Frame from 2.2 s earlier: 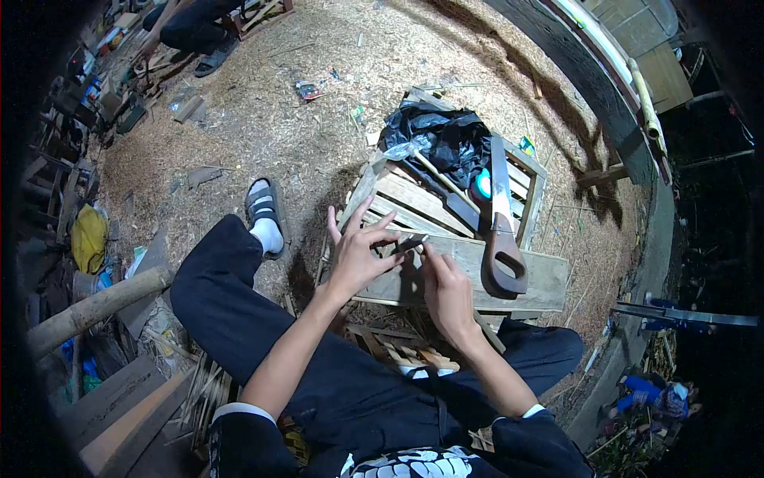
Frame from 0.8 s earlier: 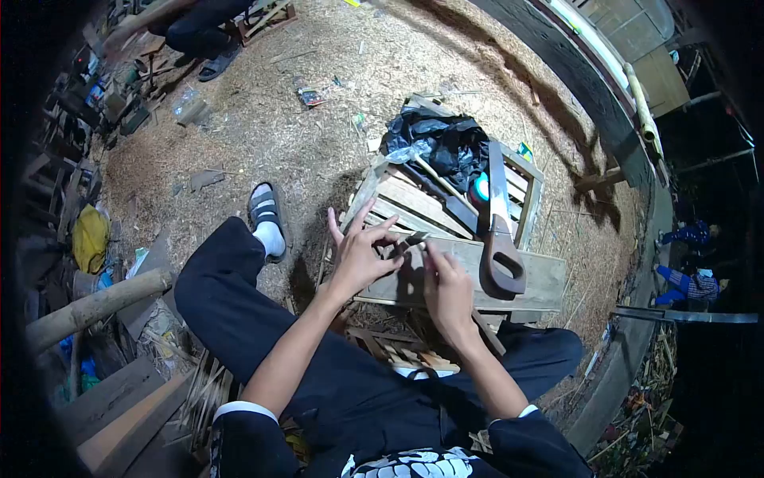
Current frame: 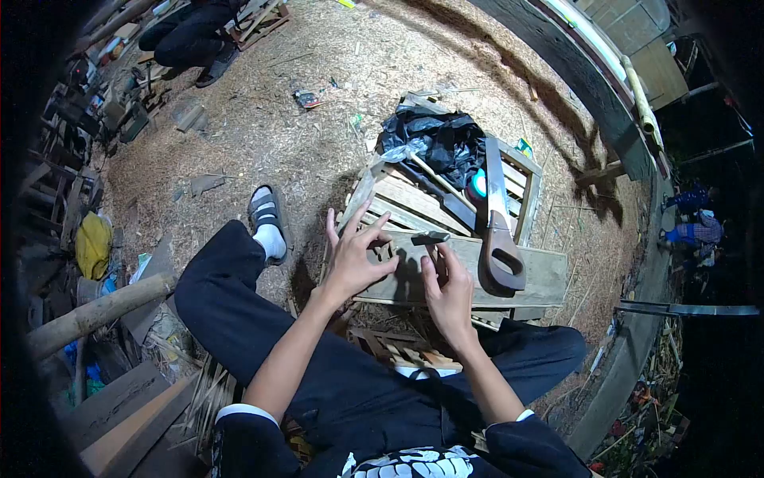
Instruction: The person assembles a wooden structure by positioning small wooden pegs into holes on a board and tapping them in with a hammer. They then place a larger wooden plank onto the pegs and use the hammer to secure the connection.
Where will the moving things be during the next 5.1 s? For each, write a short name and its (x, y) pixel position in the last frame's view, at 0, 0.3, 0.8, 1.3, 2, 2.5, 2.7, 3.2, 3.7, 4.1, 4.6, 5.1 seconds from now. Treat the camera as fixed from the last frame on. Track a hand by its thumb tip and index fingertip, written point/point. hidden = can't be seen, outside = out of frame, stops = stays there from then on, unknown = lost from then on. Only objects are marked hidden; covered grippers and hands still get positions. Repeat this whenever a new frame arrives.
small hammer with wooden handle: (433, 247) (432, 249) (430, 249) (440, 251) (438, 255) (429, 256) (428, 255) (419, 252) (416, 244) (407, 245) (400, 248) (424, 227)
left hand: (395, 257)/(390, 209) (394, 258)/(391, 223) (392, 260)/(390, 236) (397, 258)/(391, 236) (395, 258)/(390, 235) (393, 256)/(386, 233) (393, 257)/(386, 234) (394, 260)/(383, 239) stops
right hand: (426, 257)/(435, 242) (425, 257)/(433, 244) (424, 256)/(431, 244) (435, 258)/(441, 245) (431, 262)/(437, 250) (423, 264)/(431, 251) (422, 263)/(430, 249) (419, 260)/(423, 240) (415, 261)/(414, 234) (414, 261)/(410, 237) (413, 264)/(406, 237) (426, 240)/(428, 220)

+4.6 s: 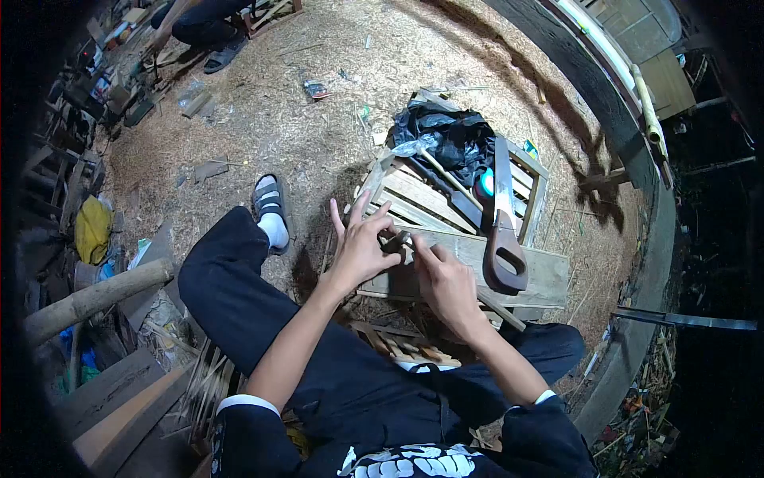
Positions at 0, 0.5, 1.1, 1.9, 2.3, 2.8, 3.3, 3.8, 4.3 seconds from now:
small hammer with wooden handle: (408, 243) (433, 222) (423, 235) (424, 229) (422, 231) (420, 229) (413, 237) (419, 229) (422, 226)
right hand: (420, 259)/(414, 232) (435, 235)/(438, 216) (430, 234)/(430, 221) (430, 234)/(428, 223) (432, 221)/(431, 216) (428, 223)/(427, 213) (421, 241)/(421, 231) (425, 230)/(426, 220) (427, 231)/(427, 217)

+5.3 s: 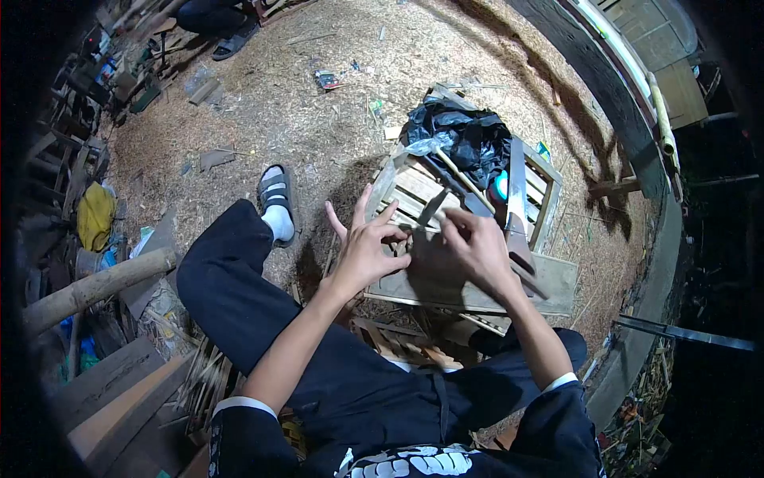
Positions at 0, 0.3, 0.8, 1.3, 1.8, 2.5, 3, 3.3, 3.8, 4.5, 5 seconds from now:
small hammer with wooden handle: (441, 215) (431, 221) (427, 225) (428, 223) (428, 220) (456, 220) (431, 221) (430, 217) (427, 224) (427, 214) (421, 223)
right hand: (442, 221)/(442, 215) (437, 227)/(439, 217) (433, 233)/(435, 221) (434, 229)/(435, 218) (434, 224)/(435, 212) (458, 226)/(460, 214) (438, 224)/(438, 212) (435, 221)/(434, 210) (432, 232)/(432, 220) (432, 222)/(431, 210) (427, 232)/(426, 219)

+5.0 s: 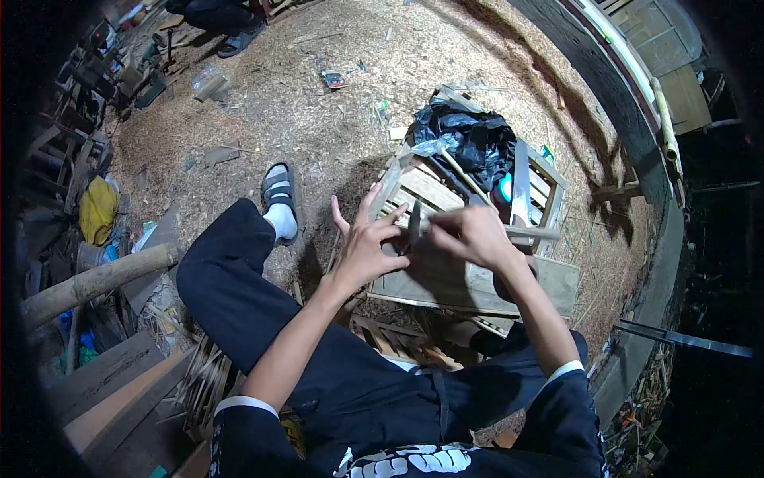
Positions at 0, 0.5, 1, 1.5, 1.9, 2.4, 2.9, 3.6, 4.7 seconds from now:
small hammer with wooden handle: (426, 223) (422, 229) (440, 218) (438, 220) (429, 240) (429, 234) (449, 228) (452, 239) (466, 246)
left hand: (405, 258)/(402, 238) (407, 258)/(410, 223) (409, 258)/(403, 236) (407, 258)/(400, 240) (408, 258)/(403, 236) (408, 259)/(401, 241) (411, 257)/(406, 240) (412, 243)/(406, 233) (414, 257)/(414, 232)
right hand: (431, 232)/(431, 220) (431, 238)/(427, 222) (443, 233)/(439, 218) (445, 230)/(443, 215) (440, 245)/(437, 229) (437, 243)/(438, 233) (444, 242)/(446, 224) (457, 260)/(463, 230) (465, 266)/(475, 238)

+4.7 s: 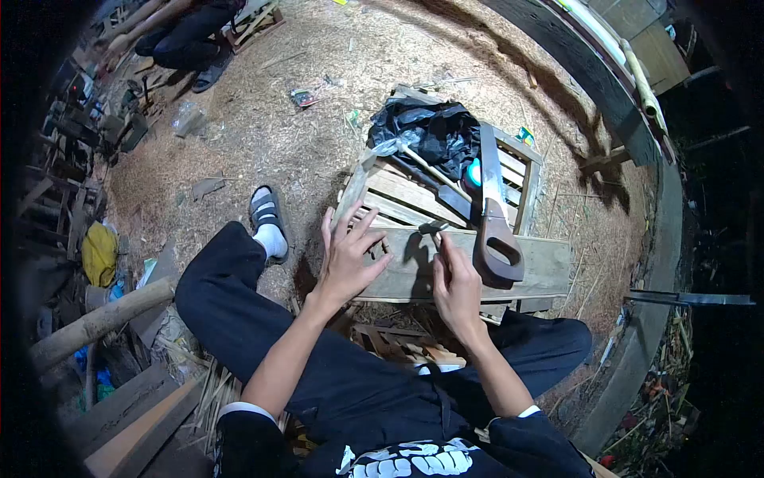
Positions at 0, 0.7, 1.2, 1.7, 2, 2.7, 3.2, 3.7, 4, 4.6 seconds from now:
small hammer with wooden handle: (436, 237) (436, 237) (435, 236) (434, 237) (433, 236) (435, 238) (421, 227) (407, 194) (431, 222) (431, 222)
small wooden peg: (386, 245) (387, 245) (382, 233) (367, 207) (367, 207) hidden hidden hidden hidden hidden
left hand: (387, 256)/(384, 231) (390, 257)/(385, 229) (385, 232)/(383, 226) (359, 220)/(360, 209) (366, 208)/(362, 198) (403, 222)/(400, 200) (389, 222)/(390, 202) (400, 163)/(401, 136) (410, 167)/(411, 136) (404, 167)/(408, 152)
right hand: (438, 257)/(443, 228) (435, 253)/(443, 228) (437, 253)/(446, 229) (434, 253)/(443, 228) (432, 254)/(441, 227) (437, 254)/(446, 227) (433, 256)/(437, 222) (418, 210)/(412, 180) (432, 154)/(430, 136) (432, 158)/(436, 155)

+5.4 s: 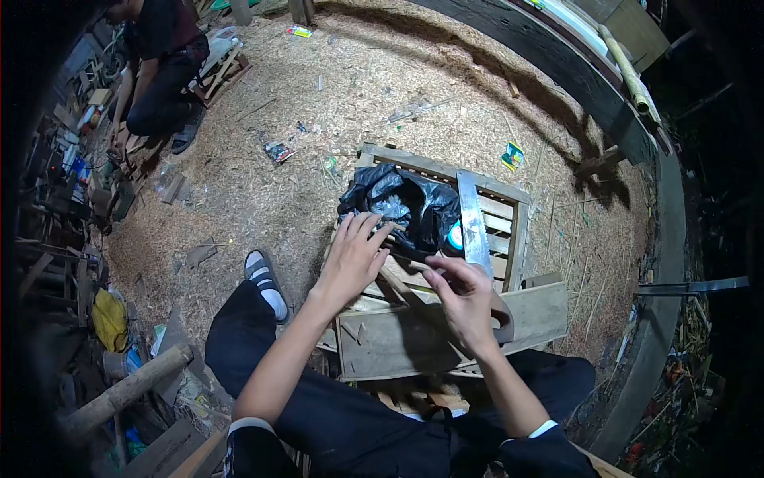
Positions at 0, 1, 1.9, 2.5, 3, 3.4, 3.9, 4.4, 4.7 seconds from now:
left hand: (384, 251)/(390, 222) (359, 330)/(361, 315) (363, 324)/(359, 313) (363, 322)/(360, 312) (352, 326)/(361, 316) (347, 329)/(357, 312) (347, 332)/(347, 306) (361, 344)/(360, 316) (358, 344)/(362, 318)
right hand: (427, 270)/(427, 257) (374, 340)/(378, 331) stops

